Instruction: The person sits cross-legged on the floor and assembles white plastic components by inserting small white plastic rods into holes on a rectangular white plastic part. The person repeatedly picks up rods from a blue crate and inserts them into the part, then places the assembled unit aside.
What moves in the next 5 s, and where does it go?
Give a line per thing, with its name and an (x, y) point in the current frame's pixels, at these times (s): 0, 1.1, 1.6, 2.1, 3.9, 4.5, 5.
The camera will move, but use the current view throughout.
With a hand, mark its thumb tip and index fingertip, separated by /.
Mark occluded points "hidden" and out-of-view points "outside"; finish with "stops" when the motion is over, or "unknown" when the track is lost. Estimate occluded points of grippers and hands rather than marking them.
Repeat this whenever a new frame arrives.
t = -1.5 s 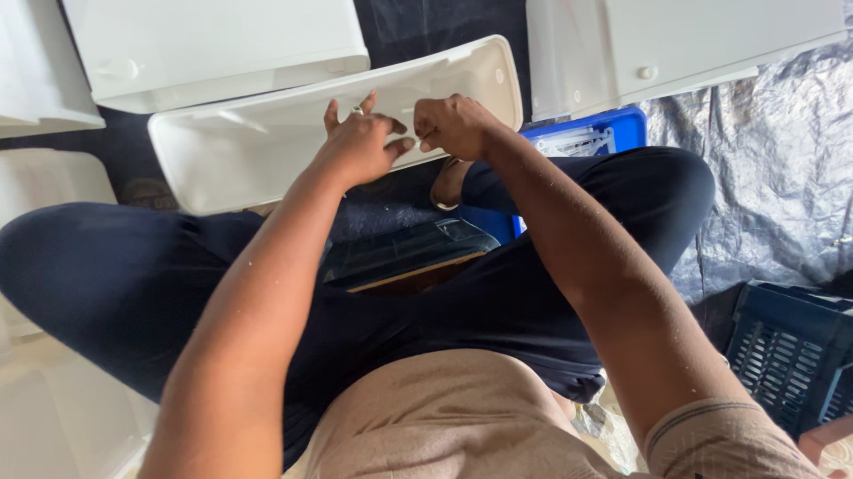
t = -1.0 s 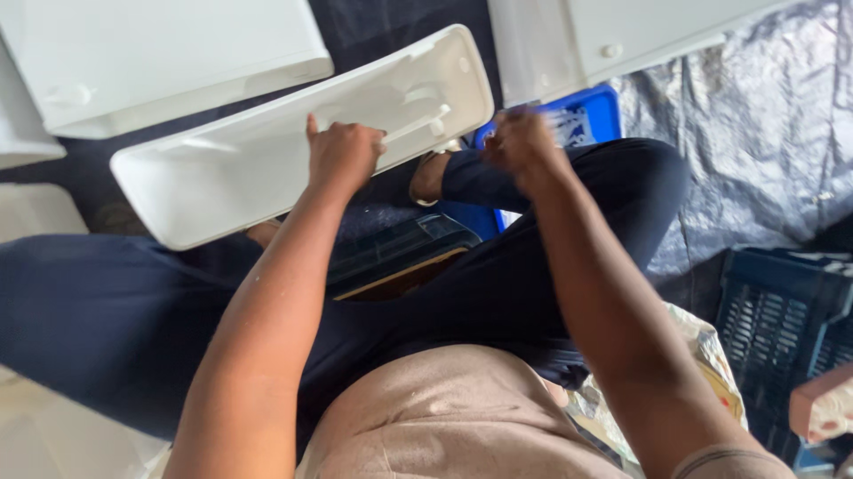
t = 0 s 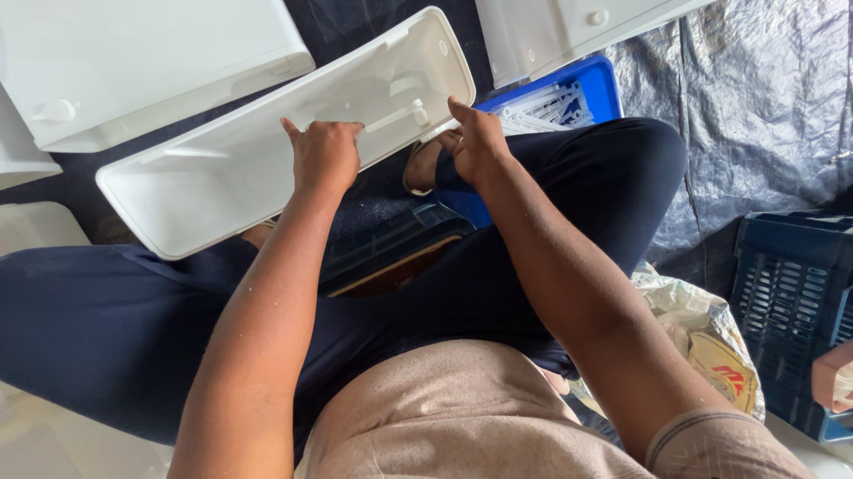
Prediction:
white plastic cistern tank: (283, 136) (285, 134) (283, 134) (280, 132) (308, 126) (291, 141) (266, 147)
white plastic lever rod: (388, 121) (395, 119) (389, 123) (397, 110) (380, 108) (342, 135) (305, 160)
left hand: (340, 141)/(363, 131) (350, 130)/(385, 115) (374, 138)/(393, 100) (402, 116)/(405, 94) (399, 144)/(380, 111) (373, 168)/(366, 138) (400, 166)/(380, 131)
right hand: (453, 100)/(452, 108) (437, 111)/(453, 112) (429, 108)/(435, 114) (427, 109)/(442, 115) unknown

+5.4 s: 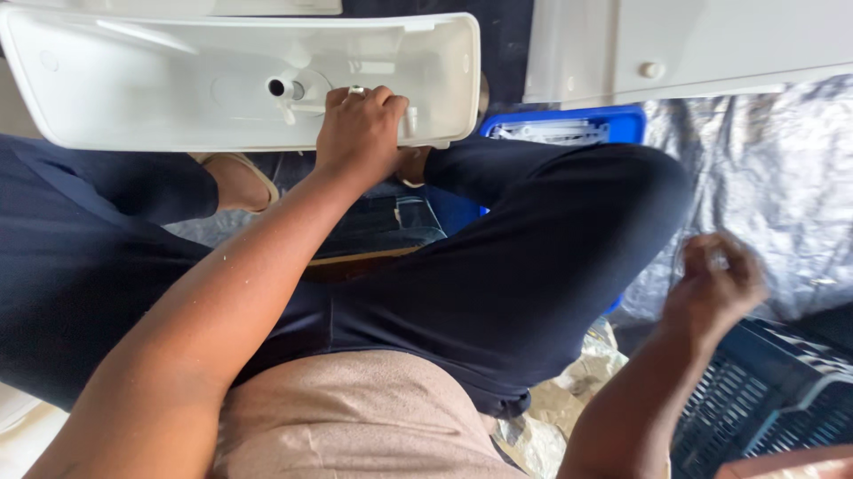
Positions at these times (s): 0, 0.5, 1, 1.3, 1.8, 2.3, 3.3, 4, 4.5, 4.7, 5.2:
white plastic cistern tank: (253, 80) (258, 68) (269, 76) (265, 69) (258, 71) (255, 74) (259, 70) (281, 79) (292, 81) (279, 90) (261, 93)
white plastic lever rod: (307, 108) (326, 102) (330, 102) (330, 105) (329, 105) (327, 103) (326, 112) (326, 123) (325, 131) (325, 134) (312, 134)
small white plastic pin: (720, 262) (434, 77) (425, 87) (428, 93) (423, 87) (422, 82) hidden hidden hidden hidden hidden
left hand: (412, 149)/(398, 113) (422, 145)/(405, 113) (425, 146)/(408, 113) (429, 146)/(411, 107) (422, 145)/(408, 110) (423, 139)/(412, 98) (411, 140)/(404, 128) (401, 122)/(400, 118) (419, 143)/(412, 137) (416, 168)/(403, 160) (404, 169)/(390, 157)
right hand: (693, 239)/(704, 237) (426, 93)/(420, 77) (439, 91)/(427, 83) (434, 90)/(426, 86) (422, 89)/(427, 76) (429, 89)/(430, 70) (425, 155)/(434, 111) (425, 146)/(428, 109) (417, 170)/(417, 116) (428, 178)/(438, 138) (413, 178)/(418, 133)

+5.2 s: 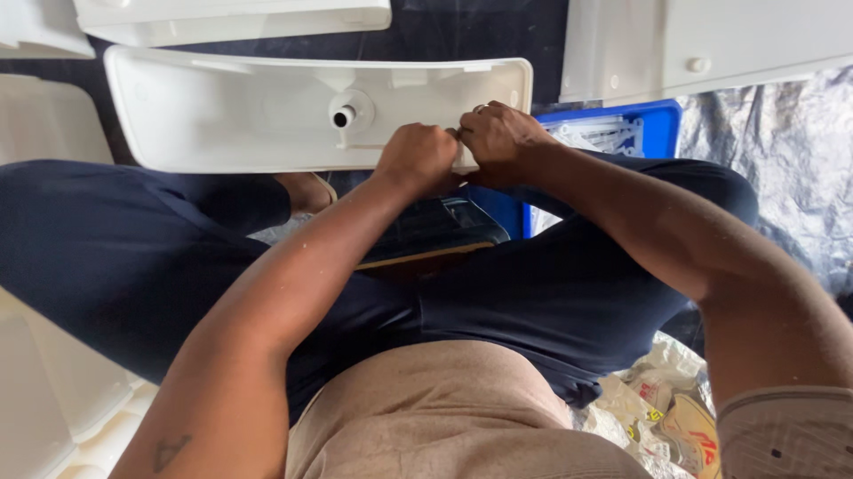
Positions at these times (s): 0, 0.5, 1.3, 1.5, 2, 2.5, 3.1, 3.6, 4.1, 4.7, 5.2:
white plastic cistern tank: (323, 112) (318, 119) (305, 125) (298, 136) (297, 170) (496, 94) (428, 110) (394, 88) (377, 76) (378, 72) (384, 72)
white plastic lever rod: (367, 146) (369, 152) (363, 149) (352, 144) (356, 171) (420, 98) (378, 112) hidden hidden hidden hidden
left hand: (451, 175)/(438, 164) (441, 176)/(440, 172) (435, 176)/(435, 166) (425, 170)/(422, 162) (423, 195)/(416, 171) (395, 180)/(349, 112) (334, 153)/(314, 110) (324, 153)/(299, 108) (321, 152)/(298, 121) stops
right hand: (462, 182)/(464, 141) (453, 193)/(469, 152) (448, 195)/(457, 152) (413, 160)/(377, 122) (356, 103)/(359, 78) (552, 73)/(575, 52) (447, 139)/(461, 122) (342, 139)/(301, 85) (340, 145)/(322, 104) stops

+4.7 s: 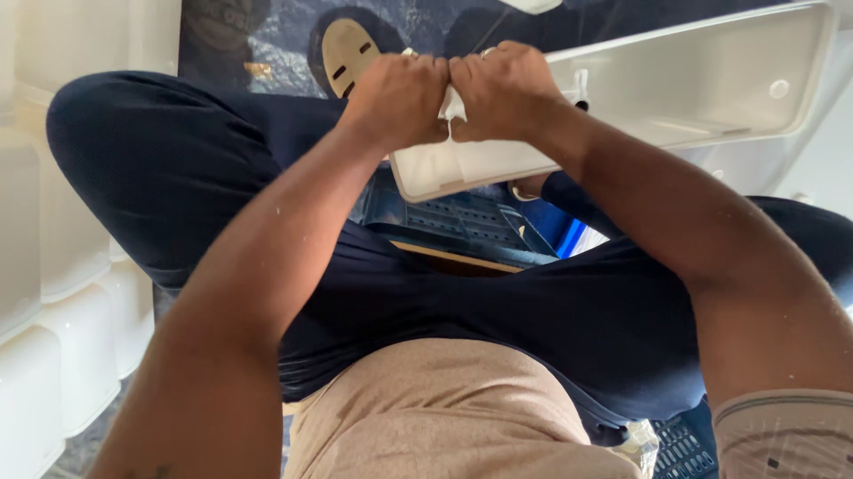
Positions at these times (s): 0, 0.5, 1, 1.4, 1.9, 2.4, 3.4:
white plastic cistern tank: (600, 100) (601, 101) (579, 116) (708, 61) outside outside outside
left hand: (448, 121)/(434, 89) (444, 118)/(433, 82) (399, 119)/(388, 109) outside outside outside (439, 16)/outside
right hand: (459, 121)/(470, 83) (464, 118)/(468, 76) (764, 64)/(828, 22) outside (622, 26)/(633, 14) (572, 11)/outside (780, 193)/(774, 179)

